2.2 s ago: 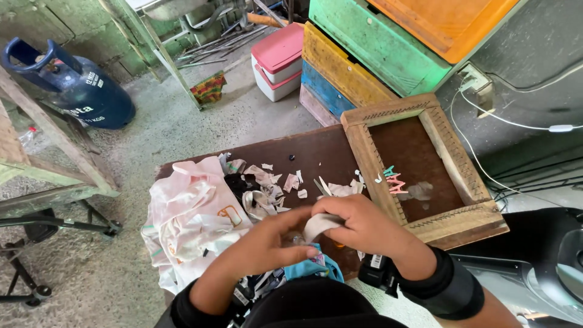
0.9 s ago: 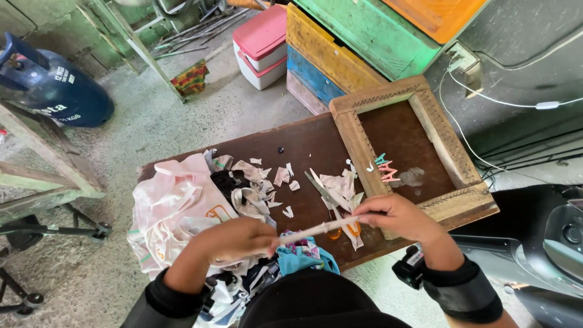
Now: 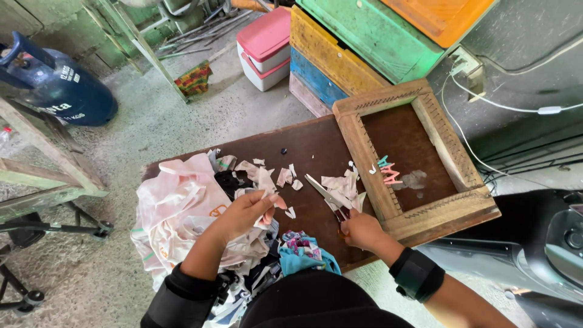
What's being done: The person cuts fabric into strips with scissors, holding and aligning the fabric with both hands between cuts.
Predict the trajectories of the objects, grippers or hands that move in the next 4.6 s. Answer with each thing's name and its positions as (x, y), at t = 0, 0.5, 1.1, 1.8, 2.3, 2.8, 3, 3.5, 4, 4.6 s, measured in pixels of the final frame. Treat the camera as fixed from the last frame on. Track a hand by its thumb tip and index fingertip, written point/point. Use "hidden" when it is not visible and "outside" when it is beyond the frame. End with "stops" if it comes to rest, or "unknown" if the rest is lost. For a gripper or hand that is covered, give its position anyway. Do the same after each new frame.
orange-handled scissors: (333, 203) (318, 219) stops
narrow beige fabric strip: (267, 208) (281, 195) (278, 195) (289, 178) (285, 178) (263, 183) (244, 176) (228, 180) (261, 191) (248, 203)
long pale pink fabric strip: (344, 190) (340, 194) (340, 194) (317, 200) (299, 219) (312, 190) (314, 180) (314, 186) (299, 206) (262, 208)
left hand: (274, 195)/(282, 209) (290, 211)/(295, 228) (296, 214)/(301, 211) (302, 186)/(302, 198) (302, 191)/(305, 190) (277, 201)/(277, 194) (264, 188)/(265, 184) (241, 186)/(246, 189) (284, 210)/(279, 200) (263, 217)/(268, 203)
right hand: (348, 238)/(347, 234) (339, 226)/(345, 216) (355, 208)/(353, 205) (348, 195)/(343, 186) (313, 200)/(322, 184) (343, 176)/(332, 166) (353, 161)/(346, 158) (364, 154)/(360, 155) (299, 216)/(281, 179) (278, 211)/(258, 179)

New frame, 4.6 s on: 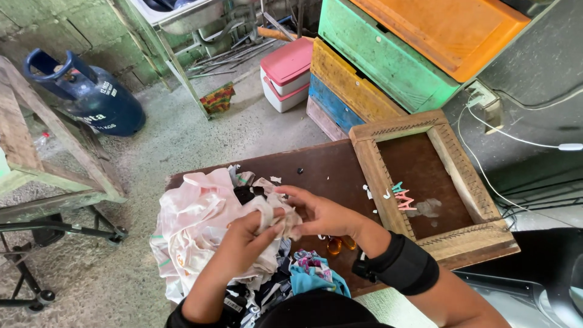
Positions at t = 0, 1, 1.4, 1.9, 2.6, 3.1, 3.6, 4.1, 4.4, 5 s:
narrow beige fabric strip: (264, 215) (220, 223) (270, 206) (221, 217) (178, 221) (191, 224) (267, 222) (243, 206) (237, 200) (276, 209)
long pale pink fabric strip: (286, 217) (276, 203) (298, 207) (342, 183) (364, 192) (343, 200) (301, 222) (319, 217) (309, 226) (296, 232)
left hand: (278, 229)/(283, 216) (235, 233)/(243, 222) (296, 231)/(286, 194) (239, 228)/(242, 223) (199, 232)/(199, 228) (204, 228)/(206, 232) (281, 241)/(290, 221) (251, 216)/(258, 224) (246, 218)/(255, 219) (287, 224)/(289, 229)
right hand: (293, 225)/(275, 192) (297, 209)/(286, 205) (317, 204)/(308, 200) (445, 145)/(450, 134) (514, 167)/(523, 164) (421, 184)/(415, 167) (314, 220)/(299, 207) (358, 206)/(350, 206) (349, 217)/(347, 223) (298, 247)/(283, 227)

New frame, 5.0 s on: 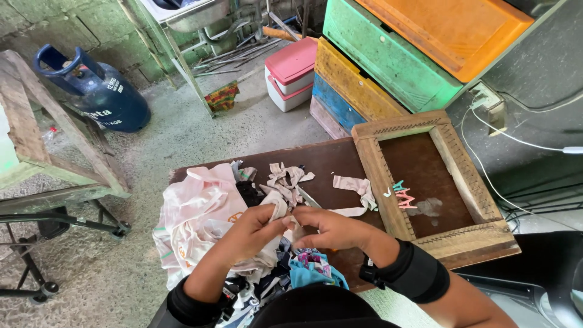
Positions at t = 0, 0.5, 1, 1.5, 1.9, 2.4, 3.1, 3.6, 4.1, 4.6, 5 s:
narrow beige fabric strip: (277, 207) (288, 236) (269, 252) (292, 244) (307, 235) (297, 238) (307, 218) (285, 215) (289, 225) (301, 212) (313, 217)
long pale pink fabric strip: (296, 230) (299, 214) (295, 240) (310, 241) (324, 217) (323, 222) (329, 237) (312, 227) (319, 217) (323, 207) (325, 210)
left hand: (287, 222)/(289, 227) (289, 253)/(278, 266) (267, 263)/(252, 257) (295, 262)/(301, 241) (309, 240)/(301, 239) (306, 243)/(308, 234) (316, 226)/(307, 225) (289, 223)/(288, 229) (285, 214)/(298, 230) (298, 211)/(300, 203) (314, 219)/(320, 225)
right hand: (298, 244)/(284, 225) (315, 211)/(300, 207) (314, 239)/(317, 248) (320, 234)/(321, 241) (320, 207)/(314, 214) (329, 208)/(329, 206) (318, 231)/(316, 241) (331, 235)/(318, 222) (323, 199)/(318, 202) (332, 199)/(328, 190) (334, 211)/(329, 204)

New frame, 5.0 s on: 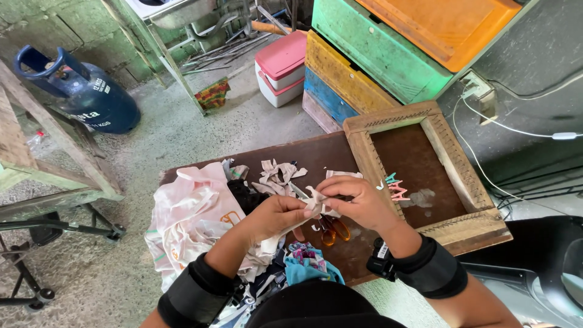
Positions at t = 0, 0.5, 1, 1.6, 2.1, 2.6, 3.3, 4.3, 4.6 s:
narrow beige fabric strip: (307, 210) (294, 215) (285, 183) (299, 182) (290, 188) (299, 208) (287, 198) (286, 197) (312, 186)
long pale pink fabric strip: (319, 203) (314, 207) (307, 206) (314, 192) (311, 197) (325, 205) (308, 205) (301, 210) (324, 209)
left hand: (308, 213)/(315, 218) (300, 208)/(305, 209) (286, 187)/(291, 190) (306, 192)/(302, 185) (304, 194)/(303, 192) (311, 213)/(305, 206) (301, 200)/(296, 198) (293, 197)/(291, 190) (307, 213)/(320, 201)
right hand: (328, 204)/(322, 197) (321, 203)/(313, 202) (318, 202)/(313, 203) (315, 195)/(305, 193) (317, 197)/(312, 180) (318, 189)/(321, 192) (319, 203)/(312, 194) (311, 206)/(312, 204) (328, 192)/(320, 197)

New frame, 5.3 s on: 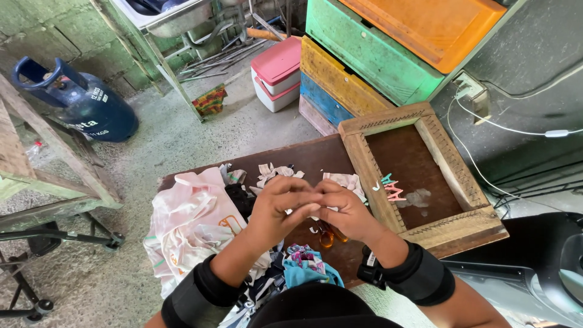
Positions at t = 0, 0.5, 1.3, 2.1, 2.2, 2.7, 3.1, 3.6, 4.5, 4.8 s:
narrow beige fabric strip: (308, 212) (317, 197) (309, 191) (316, 200) (317, 199) (319, 204) (312, 202) (312, 218) (305, 218) (301, 220)
long pale pink fabric strip: (342, 183) (337, 183) (336, 183) (326, 203) (329, 201) (329, 205) (325, 204) (325, 212) (320, 220) (315, 224)
left hand: (315, 212)/(319, 197) (311, 214)/(309, 204) (309, 208)/(305, 203) (311, 202)/(310, 194) (311, 203)/(311, 194) (314, 205)/(312, 198) (311, 213)/(310, 200) (310, 220)/(309, 212) (304, 215)/(302, 211) (298, 220)/(289, 228)
right hand: (312, 216)/(310, 212) (316, 210)/(319, 211) (314, 206)/(322, 208) (316, 199)/(321, 192) (319, 200)/(325, 193) (332, 206)/(327, 202) (323, 203)/(318, 201) (323, 212)/(326, 218) (316, 222)/(320, 218) (318, 233)/(322, 227)

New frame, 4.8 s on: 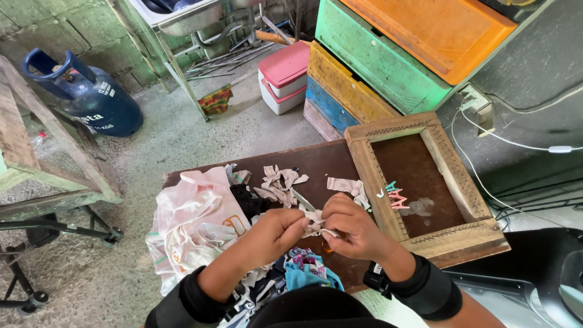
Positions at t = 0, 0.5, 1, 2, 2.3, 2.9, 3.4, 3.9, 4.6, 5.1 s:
orange-handled scissors: (308, 206) (308, 206) (308, 206) (321, 221) (336, 233) (363, 232) (334, 228) (329, 228) (328, 226) (334, 231)
narrow beige fabric strip: (309, 223) (307, 245) (293, 255) (273, 214) (268, 207) (271, 205) (270, 206) (278, 217) (275, 222) (278, 214)
long pale pink fabric strip: (323, 228) (322, 222) (318, 225) (324, 217) (324, 217) (324, 214) stops
left hand: (306, 223)/(296, 230) (305, 254)/(296, 250) (280, 264)/(260, 262) (273, 213)/(281, 213) (275, 212)/(274, 207) (275, 207)/(274, 203) (276, 208)/(275, 201) (283, 219)/(282, 214) (287, 218)/(292, 211) (281, 221)/(288, 203)
right hand: (326, 237)/(330, 230) (329, 249)/(329, 235) (340, 259)/(345, 253) (335, 247)/(338, 229) (350, 257)/(351, 239) (388, 272)/(369, 233) (353, 269)/(337, 229) (353, 267)/(335, 229) (347, 262)/(334, 228) (364, 272)/(346, 236)

